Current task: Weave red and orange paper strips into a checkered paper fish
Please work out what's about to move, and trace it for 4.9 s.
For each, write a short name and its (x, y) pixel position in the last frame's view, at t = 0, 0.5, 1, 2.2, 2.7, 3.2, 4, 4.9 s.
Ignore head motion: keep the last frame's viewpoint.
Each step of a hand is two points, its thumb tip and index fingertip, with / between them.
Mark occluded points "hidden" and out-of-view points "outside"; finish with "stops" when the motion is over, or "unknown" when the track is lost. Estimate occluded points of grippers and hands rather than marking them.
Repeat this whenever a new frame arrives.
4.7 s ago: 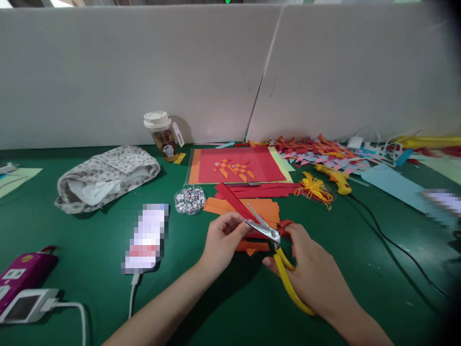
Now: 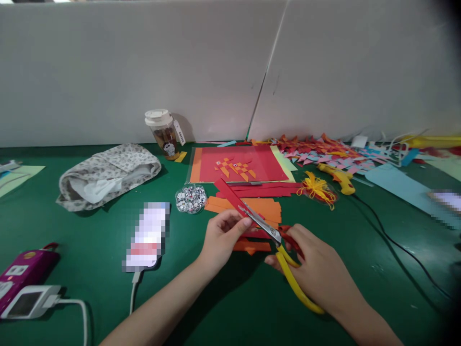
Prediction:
red paper strip: (234, 200) (236, 200) (236, 201) (238, 208) (238, 209) (241, 211) (244, 215) (249, 221)
left hand: (253, 219)/(251, 222) (254, 221)/(253, 224) (254, 221)/(252, 224) (250, 218)/(246, 222) (250, 217)/(247, 222) (253, 222)/(251, 225) (258, 228)/(254, 232) (262, 231)/(262, 231)

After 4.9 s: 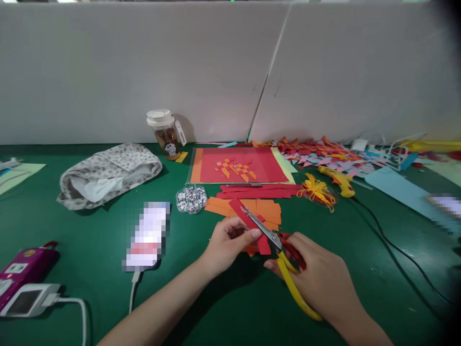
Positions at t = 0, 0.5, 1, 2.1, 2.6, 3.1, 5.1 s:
scissors with red and yellow handles: (284, 252) (284, 252) (284, 252) (314, 229) (318, 225) stops
red paper strip: (249, 222) (251, 224) (252, 227) (244, 211) (248, 210) (249, 213) (261, 224)
left hand: (263, 232)/(263, 232) (264, 235)/(265, 232) (267, 237)/(267, 235) (248, 215)/(240, 223) (245, 214)/(238, 219) (248, 217)/(241, 224) (260, 228)/(252, 235)
right hand: (271, 255)/(288, 259) (272, 255)/(287, 259) (270, 257)/(286, 258) (310, 233)/(321, 229) (268, 239)/(270, 246) (314, 264)/(315, 264) unknown

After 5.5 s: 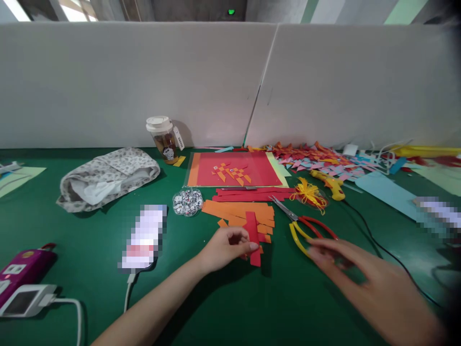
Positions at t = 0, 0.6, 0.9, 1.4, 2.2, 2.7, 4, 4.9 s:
red paper strip: (253, 237) (252, 217) (243, 220) (237, 222) stops
red paper strip: hidden hidden (252, 194) (248, 193) (243, 206) (242, 213) (239, 205) (239, 204)
left hand: (260, 245)/(251, 249) (245, 225)/(240, 231) (231, 224)/(229, 231) (226, 218)/(227, 219) (239, 214)/(242, 210) (236, 216)/(233, 211) (226, 210)/(219, 205) (223, 207)/(217, 207)

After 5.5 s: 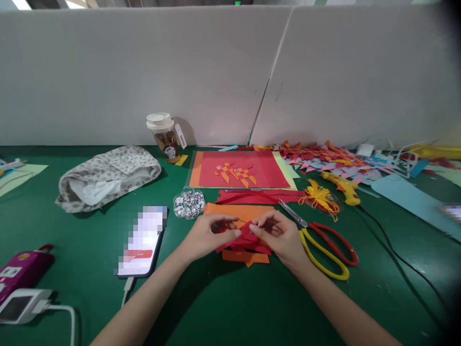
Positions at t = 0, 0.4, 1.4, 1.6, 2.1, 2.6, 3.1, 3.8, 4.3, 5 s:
red paper strip: (242, 234) (248, 230) (242, 209) (241, 211) (242, 209) (236, 215) (234, 212) (244, 245) (253, 222) (251, 228)
left hand: (239, 230)/(239, 221) (245, 232)/(245, 233) (225, 211)/(222, 209) (220, 206)/(219, 204) (226, 210)/(224, 211) (219, 205)/(219, 206) (243, 227)/(237, 223) (240, 228)/(244, 223) (247, 235)/(247, 235) (247, 239)/(239, 231)
right hand: (252, 226)/(261, 226) (255, 223)/(265, 221) (265, 212)/(276, 211) (265, 211)/(275, 210) (264, 213)/(274, 211) (252, 225)/(256, 216) (252, 227)/(259, 221) (255, 222)/(261, 213) (270, 207)/(278, 206) (263, 212)/(271, 208)

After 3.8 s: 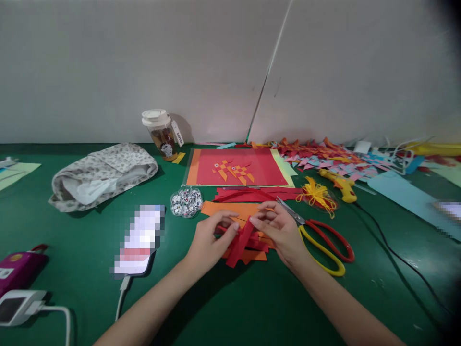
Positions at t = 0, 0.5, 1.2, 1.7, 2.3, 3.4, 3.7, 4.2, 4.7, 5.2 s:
scissors with red and yellow handles: (310, 230) (310, 230) (310, 230) (310, 230) (310, 230) (310, 230) (308, 232) (329, 248) (282, 270) (270, 290)
red paper strip: (241, 242) (251, 219) (249, 226) (240, 248) (240, 249) (239, 230) (237, 233) (240, 232) (244, 237) (247, 248)
left hand: (238, 226)/(241, 221) (245, 233)/(245, 232) (244, 236)/(236, 229) (246, 235)/(243, 236) (247, 234)/(244, 236) (239, 219)/(240, 225) (241, 221)/(238, 223) (239, 220)/(237, 222) (241, 223)/(236, 221) (242, 228)/(238, 230)
right hand: (252, 220)/(259, 210) (268, 204)/(276, 204) (261, 210)/(269, 205) (249, 222)/(254, 213) (249, 223)/(255, 215) (303, 224)/(304, 213) (327, 254)/(327, 238) (303, 251)/(318, 258) (251, 260)/(269, 269) (264, 280)/(279, 261)

